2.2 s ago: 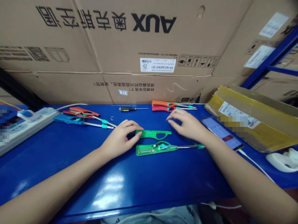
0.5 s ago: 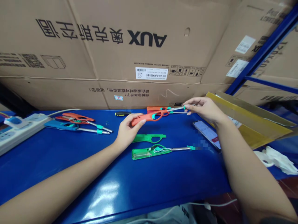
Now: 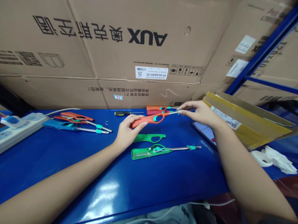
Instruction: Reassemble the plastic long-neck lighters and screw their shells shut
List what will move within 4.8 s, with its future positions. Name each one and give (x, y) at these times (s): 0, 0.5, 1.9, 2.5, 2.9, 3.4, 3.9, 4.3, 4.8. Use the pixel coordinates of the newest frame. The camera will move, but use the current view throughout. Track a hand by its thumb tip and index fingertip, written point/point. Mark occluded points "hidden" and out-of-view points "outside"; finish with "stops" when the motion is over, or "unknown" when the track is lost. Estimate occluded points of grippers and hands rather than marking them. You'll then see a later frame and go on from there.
orange long-neck lighter: (158, 118) (160, 122) (166, 108) stops
green lighter shell base half: (150, 151) (150, 151) (150, 151) (150, 151) (151, 151) (140, 152) stops
metal nozzle tube with wired igniter: (180, 148) (180, 148) (180, 148) (180, 148) (180, 148) (169, 150) (168, 149) (167, 148) (161, 149)
teal plastic trigger: (157, 149) (157, 149) (157, 149) (157, 149) (157, 149) (147, 149) stops
clear lighter fuel tank: (141, 154) (141, 154) (141, 154) (141, 154) (142, 154) (130, 155) stops
left hand: (147, 123)/(145, 118) (150, 127)/(148, 121) (160, 109)/(160, 104) (146, 135)/(147, 133) (146, 161)/(146, 147) (131, 158)/(133, 151) (132, 158)/(134, 151) (135, 156)/(135, 148) (136, 159)/(138, 151)
right hand: (179, 112)/(177, 112) (175, 119)/(175, 119) (173, 119)/(171, 107) (167, 131)/(169, 132) (162, 135)/(158, 135) (179, 153)/(178, 146) (178, 149)/(179, 149) (166, 141)/(167, 140) (155, 155)/(156, 153)

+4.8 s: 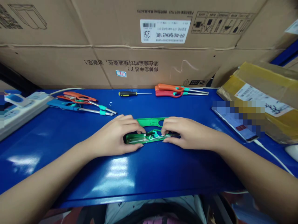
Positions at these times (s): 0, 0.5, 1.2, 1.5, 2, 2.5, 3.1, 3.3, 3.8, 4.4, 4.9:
green lighter shell cover half: (153, 122) (153, 122) (153, 122) (153, 122) (153, 122) (153, 122) (154, 120) (152, 116) (151, 113) stops
green lighter shell base half: (146, 138) (149, 140) (154, 144) (153, 143) (155, 142) (154, 145) stops
metal nozzle tube with wired igniter: (171, 135) (171, 134) (170, 127) (177, 130) (177, 130) (177, 130) (177, 130) (177, 130) (179, 122) (178, 118) (174, 121)
teal plastic trigger: (155, 134) (158, 136) (162, 141) (161, 140) (170, 129) (169, 128) (169, 123) (169, 123) (168, 118) stops
clear lighter fuel tank: (136, 139) (138, 142) (141, 146) (141, 145) (143, 138) (145, 129) (144, 128) (142, 124) (142, 123) (144, 121) (144, 121)
left hand: (142, 144)/(145, 135) (145, 148)/(148, 137) (148, 151)/(148, 143) (147, 149)/(147, 145) (148, 140)/(149, 138) (146, 144)/(145, 140) (141, 130)/(142, 128) (139, 126)/(140, 125) (141, 129)/(145, 126) (145, 129)/(145, 131) (150, 128)/(147, 131)
right hand: (164, 141)/(165, 139) (169, 139)/(170, 138) (170, 128)/(169, 126) (163, 145)/(167, 143) (166, 131)/(168, 127) (173, 133)/(175, 134) (176, 123)/(175, 123) (173, 118)/(174, 119) (183, 122)/(182, 122) (177, 115)/(173, 115) (174, 115)/(174, 117)

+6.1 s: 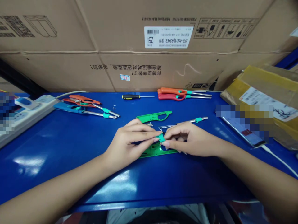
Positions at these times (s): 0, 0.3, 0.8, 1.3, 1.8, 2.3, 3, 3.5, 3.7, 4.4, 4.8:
green lighter shell base half: (155, 151) (155, 151) (155, 151) (155, 151) (155, 151) (155, 151) (155, 151) (155, 151) (158, 150) (159, 148) (160, 146)
metal nozzle tube with wired igniter: (184, 123) (184, 123) (184, 123) (181, 123) (185, 124) (184, 131) (182, 150) (180, 149) (180, 149) (189, 150) (191, 152)
teal plastic trigger: (161, 138) (162, 141) (160, 137) (158, 137) (155, 134) (158, 140) (157, 140) (163, 142) (170, 137) (171, 143) (172, 145)
left hand: (157, 140)/(163, 136) (159, 146)/(165, 135) (159, 143)/(165, 131) (159, 142)/(161, 132) (158, 140)/(159, 131) (160, 146)/(162, 137) (160, 146)/(161, 135) (163, 148)/(165, 135) (159, 159)/(154, 146) (155, 151)/(159, 150) (155, 148)/(156, 147)
right hand: (162, 147)/(166, 148) (163, 153)/(166, 147) (161, 147)/(164, 144) (171, 122)/(170, 126) (184, 125)/(183, 126) (181, 135)/(182, 134) (183, 156)/(183, 147) (162, 144)/(158, 138) (168, 138)/(166, 138) (168, 143)/(170, 142) (168, 142)/(169, 142)

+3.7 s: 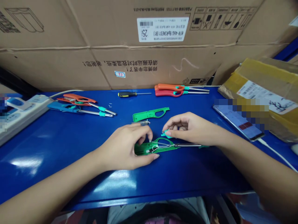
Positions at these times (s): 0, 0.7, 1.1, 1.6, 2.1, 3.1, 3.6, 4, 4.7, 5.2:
green lighter shell base half: (155, 147) (156, 145) (157, 143) (157, 142) (157, 142) (157, 142) (157, 142) (157, 142) (157, 142) (160, 143)
metal nozzle tube with wired igniter: (184, 145) (186, 146) (188, 148) (189, 151) (189, 152) (188, 152) (189, 153) (189, 151) (192, 151) (198, 147)
teal plastic trigger: (166, 134) (168, 140) (169, 142) (168, 142) (165, 139) (164, 141) (164, 142) (163, 138) (166, 136) (174, 128)
left hand: (156, 156)/(150, 143) (152, 148)/(156, 147) (152, 145)/(153, 144) (152, 140)/(154, 138) (154, 141)/(157, 140) (153, 141)/(157, 140) (155, 138)/(157, 136) (156, 137)/(157, 137) (154, 144)/(156, 125) (154, 151)/(156, 142)
right hand: (164, 135)/(163, 135) (164, 139)/(167, 138) (165, 138)/(166, 139) (164, 140)/(165, 140) (163, 141)/(160, 137) (161, 142)/(160, 134) (160, 143)/(160, 141) (160, 142)/(160, 140) (160, 134)/(163, 135) (169, 125)/(170, 125)

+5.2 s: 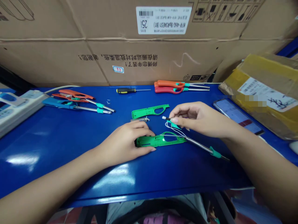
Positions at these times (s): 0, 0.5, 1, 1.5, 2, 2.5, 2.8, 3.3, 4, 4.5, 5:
metal nozzle tube with wired igniter: (198, 144) (201, 142) (197, 147) (195, 148) (199, 143) (186, 142) (188, 143) (197, 143) (196, 142) (196, 142) (187, 143)
teal plastic trigger: (174, 125) (177, 122) (171, 133) (167, 137) (170, 132) (167, 137) (167, 138) (173, 136) (172, 134) (172, 134) (168, 137)
right hand: (169, 121)/(170, 122) (172, 119)/(171, 120) (166, 130)/(166, 130) (163, 134)/(163, 136) (167, 130)/(165, 133) (165, 136)/(163, 137) (165, 136)/(163, 137) (168, 134)/(166, 135) (168, 133)/(166, 133) (167, 133)/(165, 133) (165, 136)/(163, 137)

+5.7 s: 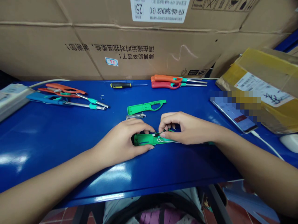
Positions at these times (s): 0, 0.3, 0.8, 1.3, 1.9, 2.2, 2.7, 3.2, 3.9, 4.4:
green lighter shell base half: (156, 139) (156, 138) (157, 139) (156, 137) (154, 137) (154, 137) (155, 136) (154, 136) (154, 132) (154, 133)
metal nozzle tube with wired igniter: (176, 141) (195, 143) (178, 139) (176, 136) (179, 136) (176, 135) (174, 135) (170, 135) hidden hidden
teal plastic trigger: (168, 134) (168, 138) (166, 136) (164, 132) (164, 131) (164, 131) (162, 131) (161, 131) (157, 132) (158, 133)
left hand: (151, 146)/(156, 134) (152, 145)/(158, 133) (154, 147)/(160, 137) (152, 144)/(158, 135) (152, 144)/(158, 134) (152, 144)/(157, 135) (152, 144)/(157, 136) (151, 143)/(158, 130) (153, 137)/(155, 133) (154, 138)/(155, 136)
right hand: (163, 135)/(162, 138) (165, 134)/(165, 138) (163, 135)/(163, 136) (161, 131)/(162, 128) (162, 128)/(168, 135) (163, 127)/(168, 134) (163, 131)/(168, 134) (162, 131)/(167, 127) (161, 136)/(163, 135) (160, 137)/(159, 136)

